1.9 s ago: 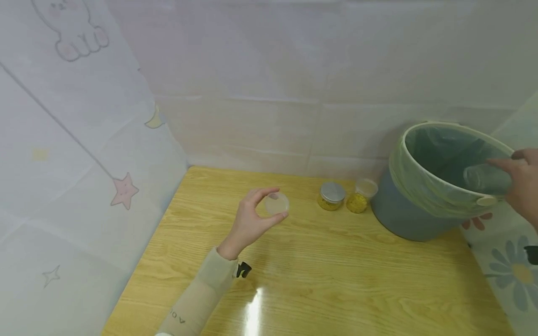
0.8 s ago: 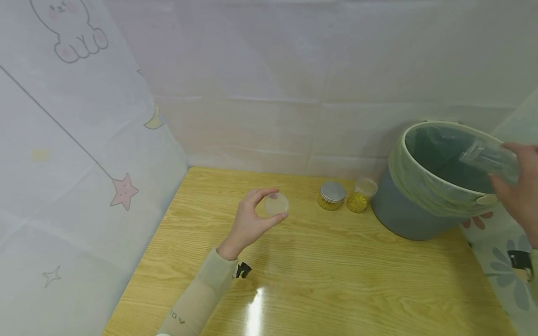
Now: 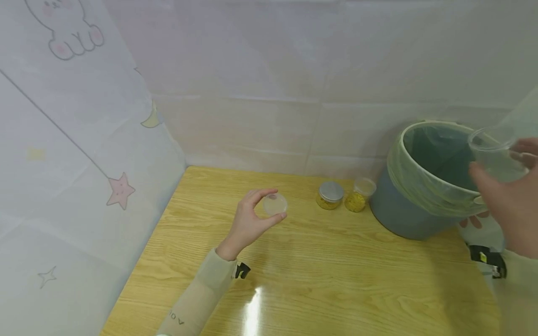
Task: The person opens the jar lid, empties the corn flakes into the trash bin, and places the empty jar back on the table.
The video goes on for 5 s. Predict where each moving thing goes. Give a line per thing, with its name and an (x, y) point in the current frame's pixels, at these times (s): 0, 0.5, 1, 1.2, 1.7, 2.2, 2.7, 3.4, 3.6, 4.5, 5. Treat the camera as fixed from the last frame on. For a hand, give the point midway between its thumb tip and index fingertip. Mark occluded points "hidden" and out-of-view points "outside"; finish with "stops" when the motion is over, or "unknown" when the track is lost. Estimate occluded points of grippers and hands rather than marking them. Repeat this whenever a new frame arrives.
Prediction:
small clear plastic jar: (499, 159) (471, 158) (427, 168) (407, 172) (373, 180) (333, 189) (307, 196) (274, 206) (265, 207) (248, 210) (243, 209)
small translucent plastic lid: (275, 204) (276, 206) (276, 206) (275, 206) (272, 206) (269, 206) (259, 205) (236, 207) (230, 208) (225, 214) (223, 214)
left hand: (288, 204) (288, 204) (288, 206) (288, 206) (284, 206) (280, 206) (269, 206) (244, 207) (239, 207) (233, 214) (229, 213)
right hand: (513, 148) (477, 155) (432, 167) (414, 172) (378, 180) (338, 192) (310, 199) (278, 207) (269, 207) (252, 210) (249, 210)

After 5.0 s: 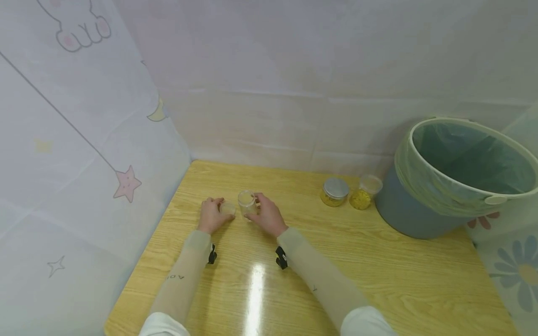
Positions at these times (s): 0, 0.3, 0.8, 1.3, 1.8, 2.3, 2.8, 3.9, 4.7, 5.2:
silver metal lid: (336, 188) (336, 188) (336, 188) (336, 188) (336, 188) (336, 188) (336, 187) (329, 184) (321, 182) (318, 186)
wide clear jar of corn flakes: (334, 199) (334, 199) (334, 199) (334, 199) (334, 199) (334, 199) (335, 199) (328, 195) (320, 195) (316, 203)
left hand: (233, 208) (233, 206) (235, 195) (240, 183) (267, 190) (287, 207) (300, 219) (299, 216) (297, 210) (297, 202)
right hand: (253, 206) (253, 202) (261, 183) (282, 175) (312, 179) (340, 196) (343, 196) (336, 190) (328, 190) (324, 195)

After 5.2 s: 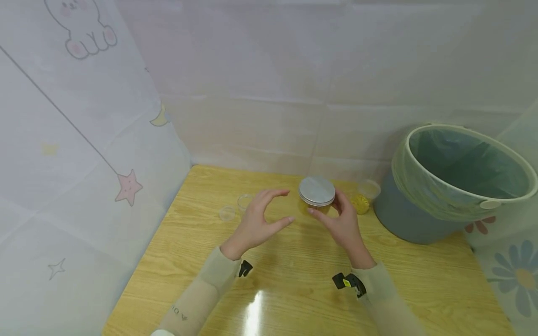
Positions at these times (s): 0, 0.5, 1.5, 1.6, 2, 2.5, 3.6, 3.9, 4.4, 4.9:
silver metal lid: (317, 189) (305, 203) (297, 220) (297, 221) (297, 225) (295, 223) (298, 217) stops
wide clear jar of corn flakes: (315, 205) (306, 219) (302, 238) (302, 239) (303, 244) (303, 242) hidden hidden (300, 233) (300, 233)
left hand: (297, 206) (306, 206) (311, 225) (312, 226) (312, 231) (312, 228) (313, 220) (313, 218) (308, 217) (306, 221)
right hand: (323, 199) (312, 213) (300, 231) (298, 232) (295, 235) (294, 232) (297, 223) stops

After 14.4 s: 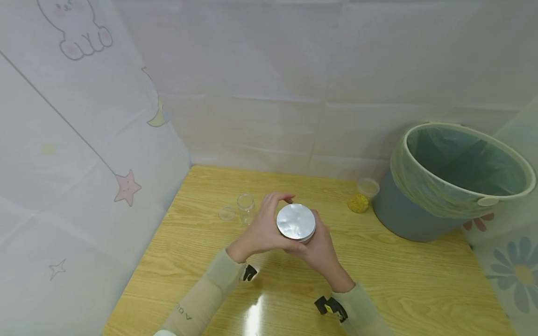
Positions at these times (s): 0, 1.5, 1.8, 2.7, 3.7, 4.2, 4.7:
silver metal lid: (296, 221) (296, 222) (296, 220) (289, 205) (283, 203) stops
wide clear jar of corn flakes: (300, 239) (299, 239) (301, 239) (302, 230) (308, 226) (317, 223) (331, 217)
left hand: (306, 224) (304, 224) (305, 224) (296, 206) (289, 205) stops
right hand: (296, 230) (296, 230) (296, 229) (297, 230) (306, 228) (316, 224) (333, 218)

